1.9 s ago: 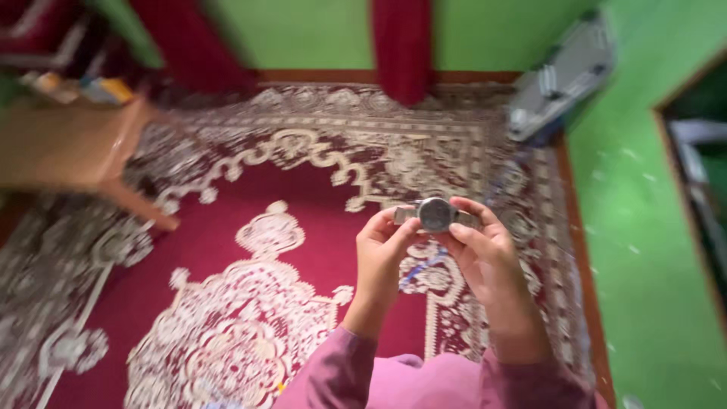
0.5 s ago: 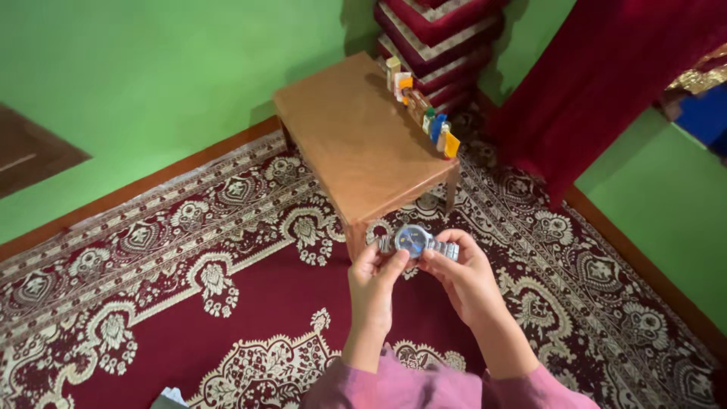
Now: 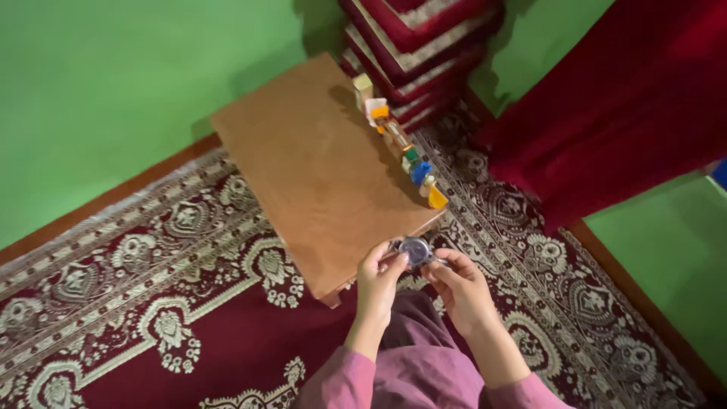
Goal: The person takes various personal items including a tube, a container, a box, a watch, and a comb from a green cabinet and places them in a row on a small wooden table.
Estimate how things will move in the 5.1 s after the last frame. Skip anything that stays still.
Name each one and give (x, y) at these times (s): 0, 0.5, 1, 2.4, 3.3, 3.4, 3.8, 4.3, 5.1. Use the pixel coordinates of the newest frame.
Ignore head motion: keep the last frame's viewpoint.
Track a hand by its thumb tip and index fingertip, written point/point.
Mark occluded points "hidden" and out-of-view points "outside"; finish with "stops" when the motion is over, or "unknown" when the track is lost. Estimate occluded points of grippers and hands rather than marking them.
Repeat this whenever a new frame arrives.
silver metal wristwatch: (415, 251) (434, 216) (435, 216) (441, 176) stops
left hand: (407, 254)/(404, 238) (427, 222)/(425, 214) (428, 217)/(424, 210) (689, 371)/(707, 356) unknown
right hand: (437, 262)/(437, 253) (445, 228)/(446, 225) (445, 230)/(447, 228) (717, 382)/(723, 365) unknown

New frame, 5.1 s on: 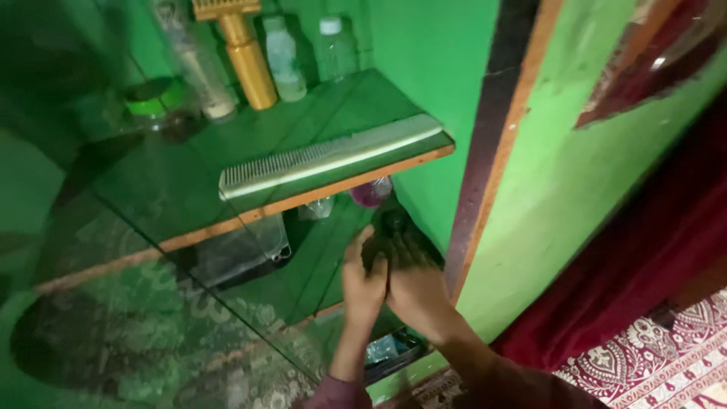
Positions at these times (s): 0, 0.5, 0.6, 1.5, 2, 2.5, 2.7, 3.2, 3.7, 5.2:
black wristwatch: (393, 223) (393, 223) (383, 217) (392, 231) (373, 254) outside outside hidden hidden hidden
left hand: (379, 256)/(370, 227) (370, 224)/(359, 206) (372, 224)/(357, 205) (373, 223)/(374, 214) (375, 260)/(358, 245) outside outside unknown
right hand: (390, 277)/(388, 246) (395, 241)/(397, 201) (395, 239)/(400, 198) (394, 241)/(401, 215) (391, 252)/(379, 238) outside outside unknown

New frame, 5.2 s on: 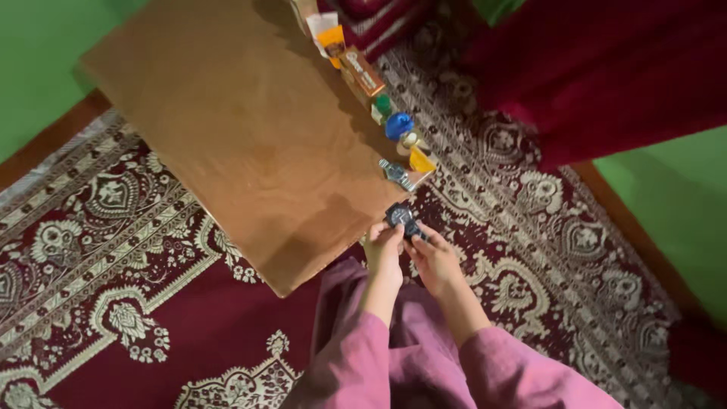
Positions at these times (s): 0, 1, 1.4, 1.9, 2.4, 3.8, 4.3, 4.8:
black wristwatch: (401, 218) (404, 181) stops
left hand: (401, 227)/(393, 226) (398, 203)/(392, 201) (401, 205)/(389, 205) (471, 266)/(470, 252) outside outside unknown
right hand: (417, 236)/(415, 223) (411, 212)/(420, 207) (416, 219)/(417, 219) (485, 265)/(485, 258) outside outside unknown

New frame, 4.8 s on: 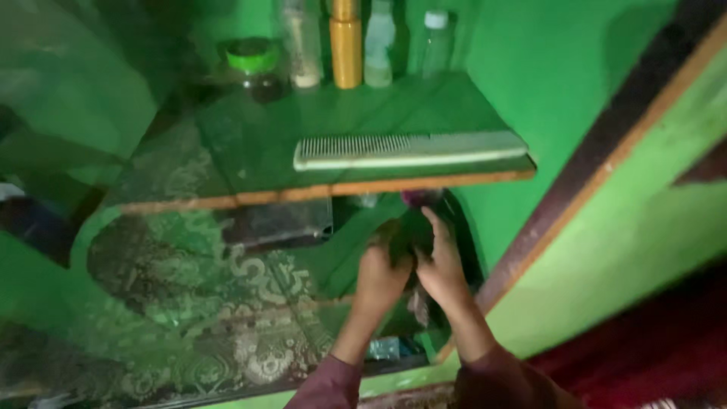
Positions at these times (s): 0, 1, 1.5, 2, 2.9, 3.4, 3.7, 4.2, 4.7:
round pink scalp brush: (420, 198) (405, 167) (418, 176) (399, 220) outside outside hidden hidden hidden
left hand: (404, 247)/(399, 217) (386, 180)/(382, 175) (396, 183)/(386, 170) (381, 231)/(369, 212) outside outside unknown
right hand: (415, 244)/(426, 208) (416, 190)/(428, 164) (434, 191)/(435, 161) (414, 223)/(423, 197) outside outside unknown

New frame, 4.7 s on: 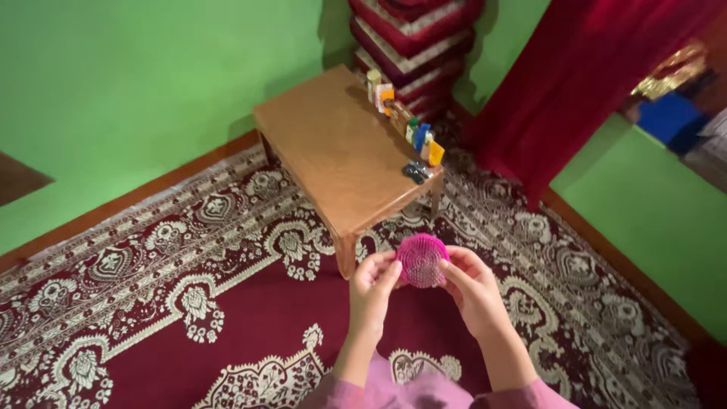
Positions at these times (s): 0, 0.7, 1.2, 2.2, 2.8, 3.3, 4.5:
round pink scalp brush: (421, 260) (399, 142) (399, 140) (396, 120) (396, 120) hidden hidden
left hand: (397, 263)/(398, 254) (385, 159)/(385, 163) (390, 160)/(393, 168) (398, 158)/(398, 157) (504, 136)/(511, 136) outside unknown
right hand: (444, 259)/(439, 249) (410, 157)/(409, 153) (404, 155)/(406, 146) (401, 152)/(406, 144) (515, 131)/(518, 129) outside unknown

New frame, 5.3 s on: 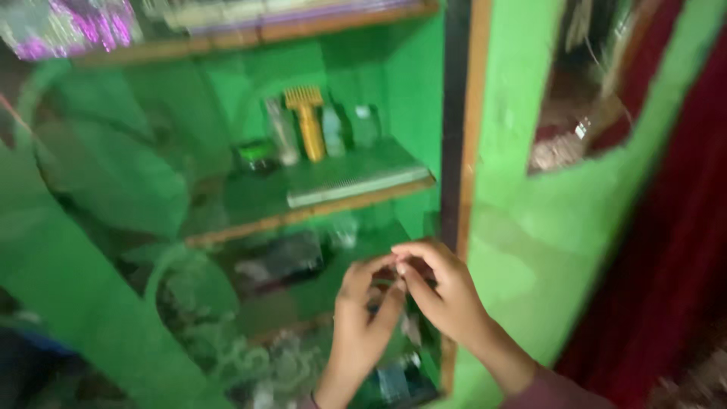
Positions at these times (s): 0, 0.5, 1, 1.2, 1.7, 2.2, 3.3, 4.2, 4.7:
small white bottle with green cap: (333, 131) (333, 131) (322, 117) (322, 118) (314, 118) (318, 123) (385, 201) (425, 162) (422, 160)
gold bottle with comb applicator: (309, 125) (309, 125) (309, 125) (309, 125) (309, 125) (309, 125) (309, 125) (309, 125) (387, 111)
left hand: (399, 281)/(393, 250) (333, 128)/(324, 116) (318, 134)/(299, 123) (318, 133)/(289, 129) (323, 128)/(301, 122) (328, 134)/(303, 121) (383, 205)/(365, 185) (409, 172)/(384, 156) (419, 171)/(397, 154)
right hand: (402, 266)/(396, 248) (340, 130)/(337, 115) (336, 127)/(336, 123) (339, 130)/(337, 120) (331, 135)/(323, 126) (336, 135)/(329, 130) (401, 195)/(391, 182) (406, 178)/(401, 158) (369, 130)/(388, 117)

